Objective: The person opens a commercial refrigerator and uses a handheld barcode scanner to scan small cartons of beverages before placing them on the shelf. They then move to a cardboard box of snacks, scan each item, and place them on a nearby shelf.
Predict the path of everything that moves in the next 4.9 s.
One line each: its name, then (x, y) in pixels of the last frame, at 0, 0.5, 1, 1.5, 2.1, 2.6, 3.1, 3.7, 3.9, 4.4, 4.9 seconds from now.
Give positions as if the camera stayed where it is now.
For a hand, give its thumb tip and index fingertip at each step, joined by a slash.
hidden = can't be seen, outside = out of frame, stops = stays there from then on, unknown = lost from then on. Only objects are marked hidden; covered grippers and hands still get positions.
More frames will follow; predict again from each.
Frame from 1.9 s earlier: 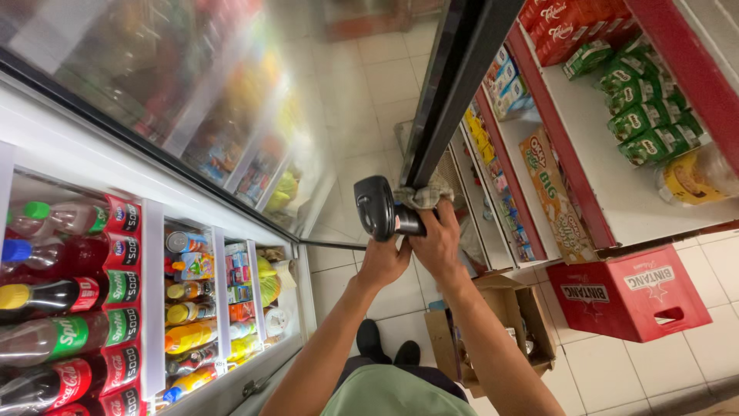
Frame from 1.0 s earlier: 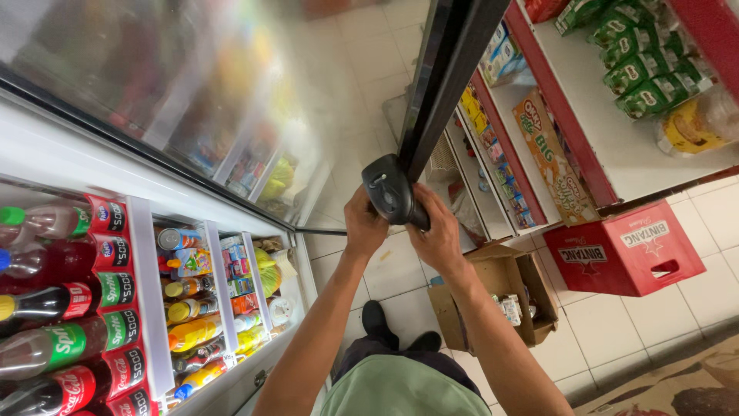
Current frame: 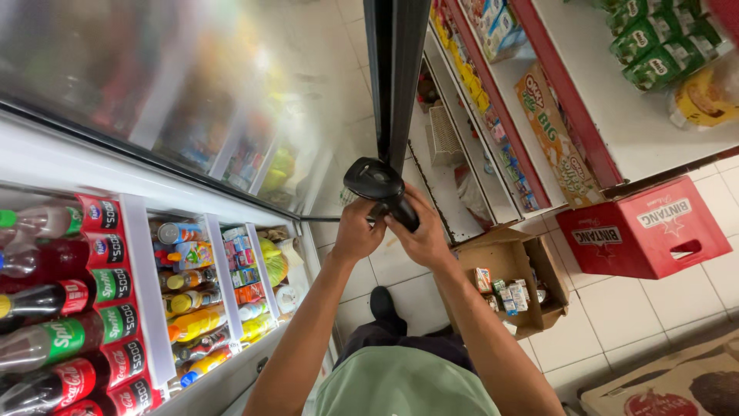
black handheld barcode scanner: (379, 187) (385, 195) (393, 189) (427, 200) (493, 268) (479, 271) (463, 268) (440, 264) (435, 254) (353, 225) (353, 225)
green checked cloth: (350, 196) (367, 211) (408, 181) (421, 238) (456, 279) (468, 282) (490, 273) (467, 293) (363, 250) stops
glass refrigerator door: (237, 98) (237, 98) (237, 98) (297, 118) (368, 232) (379, 209) (378, 210) (374, 230) (366, 231) (365, 204) (357, 253)
open cardboard box with tray of cartons: (508, 283) (508, 283) (508, 283) (508, 283) (508, 283) (508, 283) (505, 282) (479, 282) (464, 286) (418, 295) (418, 293)
left hand: (385, 213)/(390, 197) (392, 210)/(389, 188) (364, 192)/(362, 179) (406, 218)/(386, 194) (413, 266)/(369, 251) (422, 256)/(391, 237) (423, 246)/(392, 231) (422, 251)/(389, 235) (418, 250)/(390, 231) (401, 236)/(388, 226) (419, 334)/(422, 333)
right hand: (388, 218)/(395, 193) (398, 228)/(405, 193) (417, 210)/(421, 186) (416, 225)/(427, 217) (497, 290)/(502, 281) (491, 288)/(503, 280) (455, 274)/(461, 254) (439, 266)/(439, 246) (439, 257)/(438, 239) (401, 248)/(387, 232) (403, 262)/(385, 253)

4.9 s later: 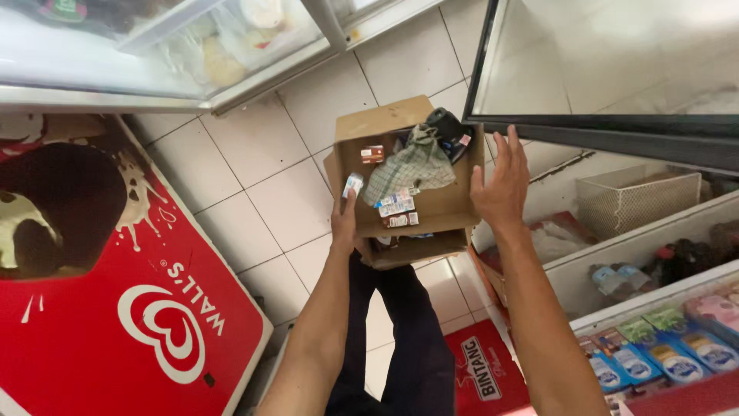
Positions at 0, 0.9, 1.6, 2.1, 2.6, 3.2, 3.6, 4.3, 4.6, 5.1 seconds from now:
green checked cloth: (412, 165) (412, 165) (412, 165) (412, 165) (412, 165) (532, 96) (518, 124) outside outside hidden
glass refrigerator door: (612, 69) (669, 36) (732, 42) hidden hidden hidden hidden hidden hidden hidden
open cardboard box with tray of cartons: (402, 185) (417, 139) (457, 119) (460, 115) (457, 122) stops
white and light blue milk carton: (352, 186) (352, 186) (352, 186) (352, 186) (408, 109) (441, 100) (476, 77) outside hidden hidden
left hand: (349, 197)/(347, 197) (366, 140)/(363, 141) (407, 118)/(392, 116) (416, 134)/(391, 120) (404, 135)/(400, 91) (453, 114)/(442, 83) (469, 78)/(485, 53) outside unknown
right hand: (477, 169)/(499, 133) (491, 148)/(534, 116) (535, 147)/(572, 122) (524, 153)/(560, 133) (454, 118)/(465, 97) (565, 119)/(586, 108) (546, 171)/(571, 120) outside (688, 24)/outside unknown

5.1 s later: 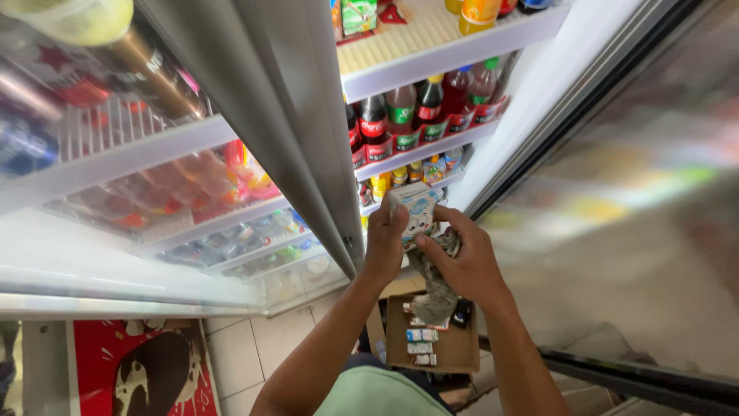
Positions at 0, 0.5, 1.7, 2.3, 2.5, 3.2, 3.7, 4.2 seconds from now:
green checked cloth: (435, 277) (426, 141) (415, 152) (410, 148) (400, 93) (408, 337) (440, 350) (432, 354)
white and light blue milk carton: (413, 211) (416, 66) (342, 26) (334, 24) stops
left hand: (403, 205)/(412, 192) (405, 140)/(362, 86) (400, 107)/(358, 72) (396, 98)/(352, 62) (411, 123)/(373, 73) (405, 334)/(405, 316) (410, 328)/(417, 319) (413, 315)/(421, 311)
right hand: (422, 242)/(431, 219) (410, 88)/(427, 56) (359, 89)/(351, 56) (357, 82)/(348, 60) (385, 82)/(386, 40) (413, 337)/(420, 321) (452, 350)/(462, 344) (450, 303)/(467, 291)

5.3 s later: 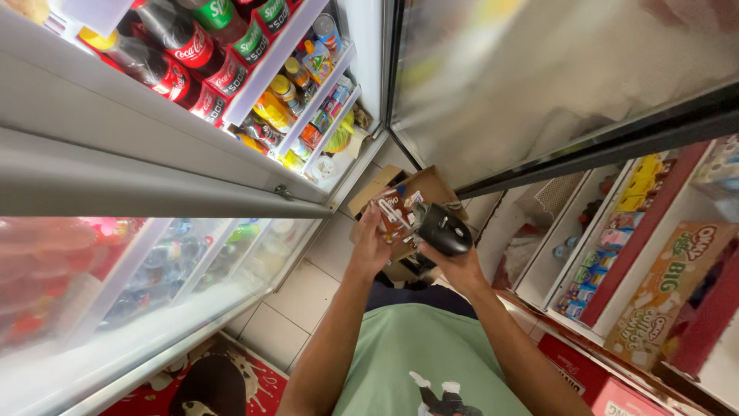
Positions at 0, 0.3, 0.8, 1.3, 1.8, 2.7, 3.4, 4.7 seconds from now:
black handheld barcode scanner: (443, 231) (450, 225) (442, 253) (481, 227) (435, 165) outside outside outside
brown Clevo milk carton: (391, 215) (399, 207) (399, 186) (418, 185) (382, 181) outside outside outside
left hand: (374, 206)/(390, 191) (382, 196)/(403, 177) (391, 182)/(394, 144) (419, 184)/(415, 155) (346, 179)/(370, 148) outside outside outside
right hand: (422, 248)/(428, 232) (432, 237)/(436, 223) (427, 265)/(435, 247) (453, 238)/(455, 235) (403, 189)/(402, 168) outside outside outside

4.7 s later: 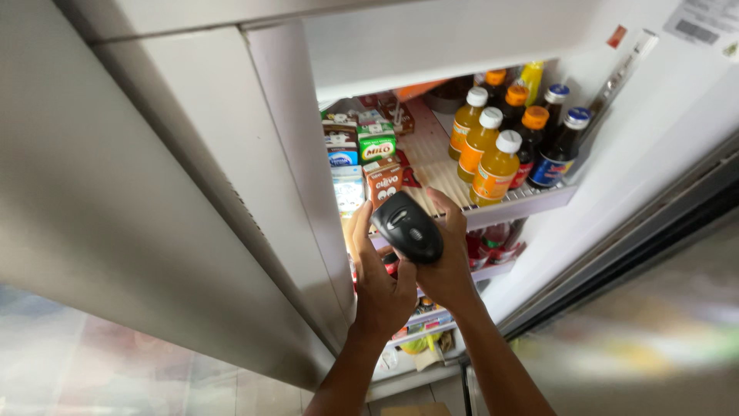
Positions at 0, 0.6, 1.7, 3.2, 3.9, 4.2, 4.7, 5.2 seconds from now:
black handheld barcode scanner: (408, 229) outside outside outside outside outside outside outside
blue Frisian Flag milk carton: hidden hidden outside outside outside outside outside (452, 377)
left hand: (406, 256)/(370, 205) outside outside outside outside outside outside (448, 408)/(422, 340)
right hand: (394, 247)/(405, 225) outside outside outside outside outside outside (467, 395)/(459, 366)

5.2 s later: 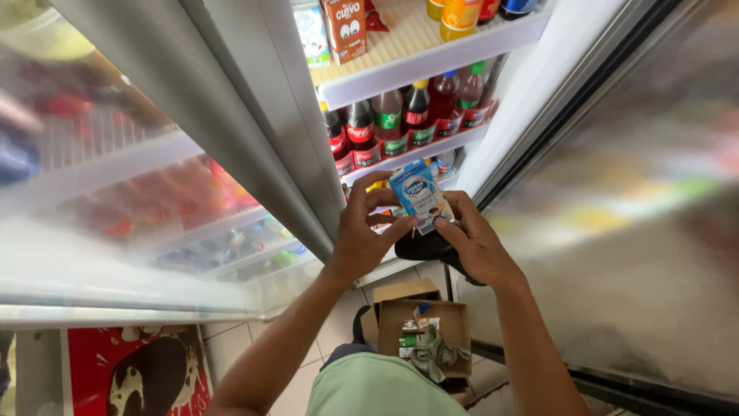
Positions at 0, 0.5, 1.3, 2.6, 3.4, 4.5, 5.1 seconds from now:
black handheld barcode scanner: (430, 246) (424, 150) (391, 108) (414, 129) (457, 375) (414, 348) (430, 379)
blue Frisian Flag milk carton: (420, 196) (399, 81) (352, 28) (348, 18) hidden hidden hidden
brown and yellow drink carton: (414, 324) (414, 324) (414, 324) (414, 324) (414, 324) (399, 323) (413, 342)
left hand: (419, 223)/(393, 170) (396, 105)/(374, 90) (372, 74)/(341, 41) (403, 116)/(378, 71) (403, 350)/(398, 331) (394, 336)/(401, 327) (404, 347)/(411, 344)
right hand: (436, 220)/(429, 200) (422, 147)/(427, 85) (382, 99)/(374, 48) (420, 126)/(423, 82) (450, 362)/(458, 359) (407, 354)/(419, 348) (420, 396)/(436, 367)

